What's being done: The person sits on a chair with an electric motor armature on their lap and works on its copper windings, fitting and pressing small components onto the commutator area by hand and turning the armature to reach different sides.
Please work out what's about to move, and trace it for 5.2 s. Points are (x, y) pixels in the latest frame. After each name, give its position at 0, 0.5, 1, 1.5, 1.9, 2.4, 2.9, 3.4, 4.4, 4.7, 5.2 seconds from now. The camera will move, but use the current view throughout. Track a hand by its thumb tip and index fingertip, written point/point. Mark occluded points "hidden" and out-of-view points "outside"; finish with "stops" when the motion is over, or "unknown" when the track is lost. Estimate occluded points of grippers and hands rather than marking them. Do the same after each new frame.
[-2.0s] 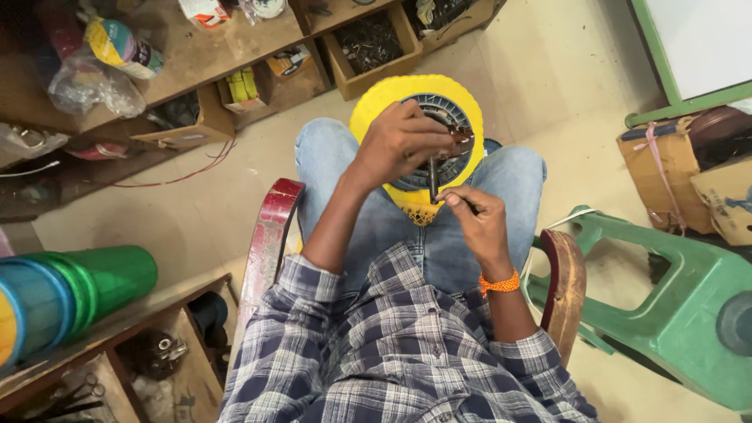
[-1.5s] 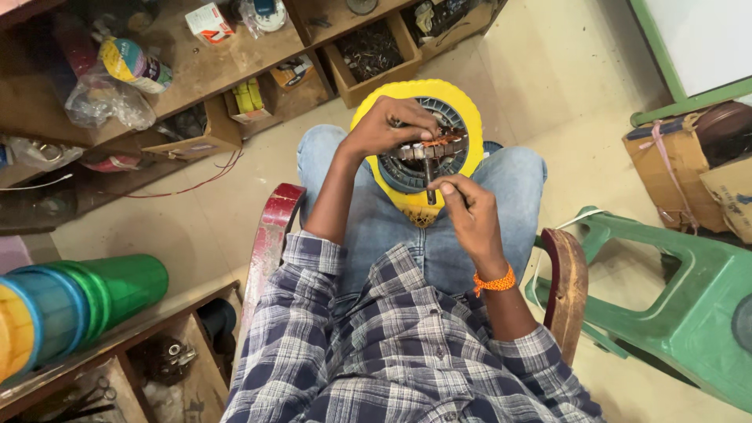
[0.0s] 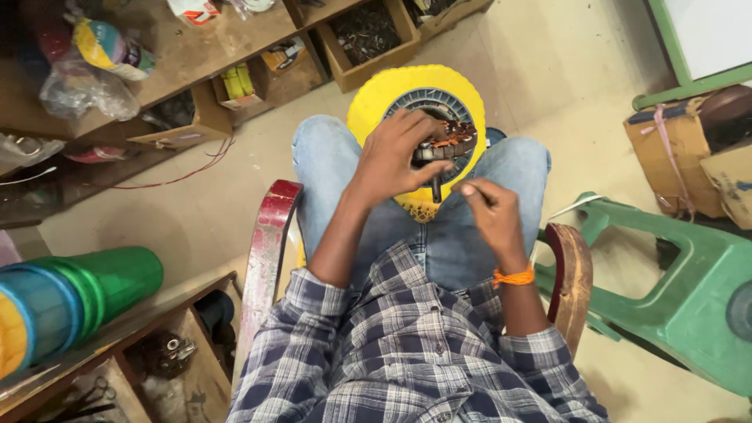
left hand: (447, 169)/(437, 138) (450, 159)/(437, 129) (453, 121)/(454, 117) (429, 137)/(436, 126) (448, 163)/(445, 129) (453, 146)/(438, 117) (427, 134)/(432, 126) (444, 161)/(449, 126) (434, 133)/(442, 123) (430, 135)/(438, 121) (446, 161)/(443, 128)
right hand: (465, 188)/(457, 188) (461, 115)/(462, 111) (451, 115)/(457, 111) (440, 170)/(438, 171) (478, 169)/(480, 168) (452, 112)/(456, 108) (443, 154)/(444, 152) (465, 173)/(463, 171) (452, 132)/(458, 130) (442, 165)/(441, 163) (483, 170)/(481, 166)

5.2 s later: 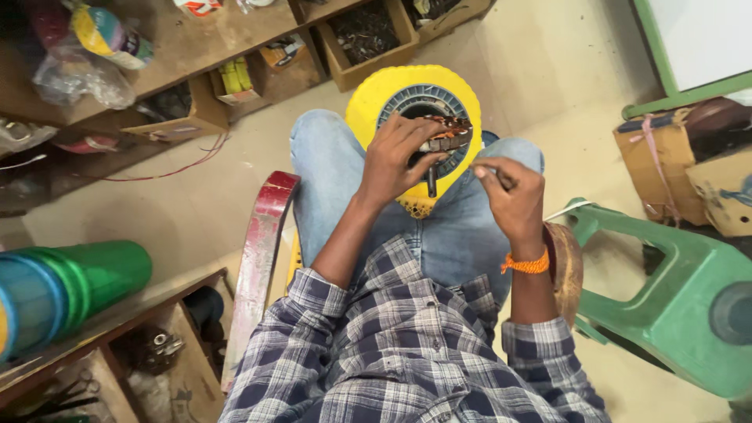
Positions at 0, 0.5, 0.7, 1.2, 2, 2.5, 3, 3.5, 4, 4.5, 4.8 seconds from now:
left hand: (444, 158)/(442, 125) (445, 132)/(435, 108) (454, 122)/(455, 113) (427, 137)/(434, 123) (451, 151)/(441, 109) (447, 123)/(450, 119) (423, 138)/(428, 128) (424, 139)/(430, 126) (446, 156)/(444, 124) (452, 122)/(446, 104) (430, 132)/(437, 122)
right hand: (479, 169)/(477, 164) (448, 106)/(454, 103) (457, 104)/(468, 104) (435, 170)/(435, 171) (452, 115)/(456, 111) (451, 115)/(460, 118) (435, 173)/(434, 173) (431, 190)/(427, 188) (485, 143)/(481, 137) (452, 106)/(461, 102) (450, 150)/(452, 146)

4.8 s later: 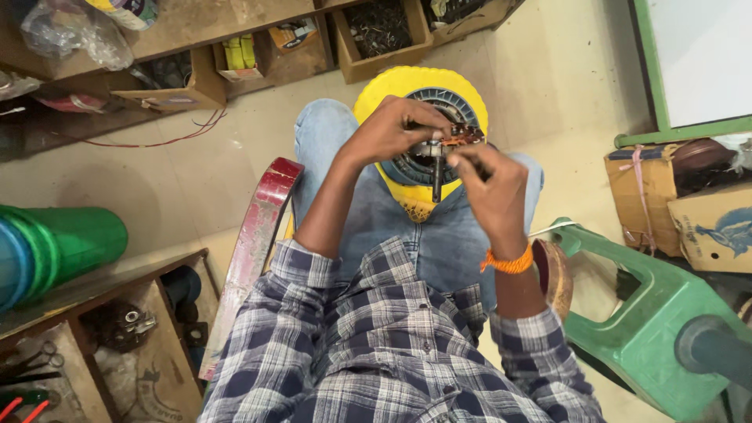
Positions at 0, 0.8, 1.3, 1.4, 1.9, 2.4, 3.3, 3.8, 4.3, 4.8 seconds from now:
left hand: (437, 137)/(445, 128) (450, 165)/(451, 130) (461, 134)/(453, 116) (462, 125)/(462, 115) (437, 134)/(444, 128) (450, 170)/(453, 137) (440, 142)/(446, 136) (449, 172)/(452, 136) (452, 170)/(452, 139) (451, 132)/(449, 110)
right hand: (455, 157)/(458, 154) (504, 158)/(504, 157) (462, 110)/(468, 108) (463, 111)/(475, 112) (442, 175)/(444, 178) (488, 175)/(487, 172) (451, 146)/(461, 146) (454, 190)/(447, 191) (476, 134)/(478, 130) (452, 116)/(465, 113)

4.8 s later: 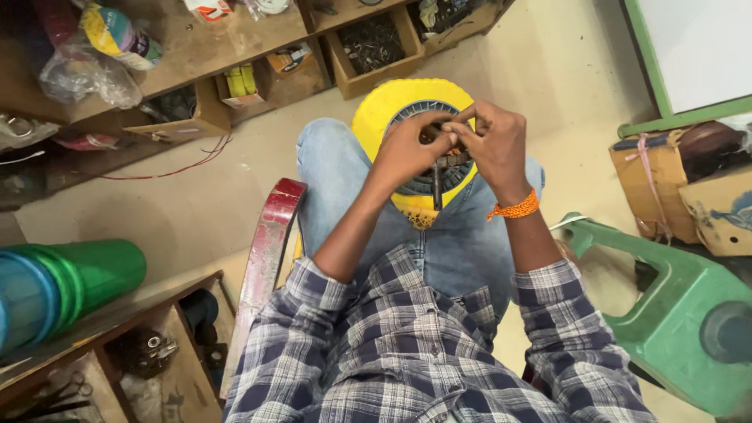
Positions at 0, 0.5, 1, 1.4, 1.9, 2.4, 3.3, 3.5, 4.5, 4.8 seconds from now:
left hand: (449, 139)/(445, 118) (434, 146)/(441, 138) (447, 172)/(440, 143) (443, 171)/(438, 144) (457, 175)/(446, 144) (441, 172)/(441, 142) (434, 151)/(442, 140) (438, 178)/(441, 148) (458, 136)/(460, 128) (429, 147)/(437, 137)
right hand: (448, 123)/(461, 119) (444, 169)/(451, 169) (434, 189)/(435, 190) (433, 187)/(432, 184) (475, 194)/(470, 186) (466, 134)/(467, 129) (433, 191)/(434, 189) (454, 196)/(448, 195) (460, 123)/(466, 123) (439, 172)/(442, 171)

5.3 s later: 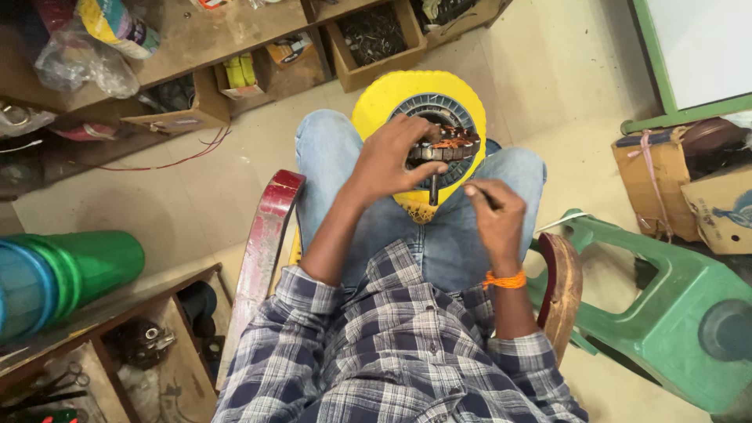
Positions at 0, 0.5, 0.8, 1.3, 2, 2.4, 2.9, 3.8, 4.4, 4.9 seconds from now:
left hand: (443, 170)/(431, 139) (450, 164)/(433, 130) (450, 130)/(447, 119) (425, 142)/(432, 133) (446, 165)/(440, 131) (453, 138)/(447, 122) (429, 141)/(437, 132) (451, 156)/(445, 130) (433, 141)/(442, 130) (441, 170)/(446, 134)
right hand: (469, 185)/(468, 181) (455, 120)/(461, 119) (456, 113)/(459, 108) (434, 169)/(440, 170) (477, 137)/(484, 137) (451, 117)/(461, 113) (436, 170)/(439, 172) (459, 124)/(463, 118) (442, 163)/(445, 160) (478, 182)/(479, 180)

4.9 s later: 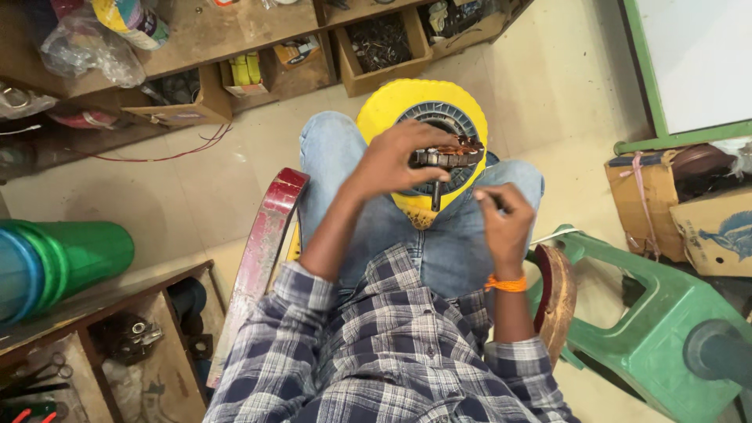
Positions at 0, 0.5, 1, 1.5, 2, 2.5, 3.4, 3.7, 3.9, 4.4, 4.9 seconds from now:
left hand: (443, 177)/(449, 142) (457, 172)/(453, 140) (457, 139)/(467, 130) (433, 155)/(442, 140) (457, 170)/(455, 140) (449, 142)/(457, 135) (434, 149)/(445, 142) (450, 179)/(446, 145) (452, 175)/(446, 143) (460, 158)/(449, 137) (433, 149)/(442, 141)
right hand: (477, 191)/(479, 189) (468, 126)/(475, 126) (461, 125)/(469, 124) (440, 183)/(441, 186) (475, 140)/(479, 137) (461, 137)/(467, 131) (442, 199)/(432, 202) (475, 203)/(470, 201) (496, 170)/(496, 164) (467, 125)/(471, 122) (443, 169)/(451, 170)

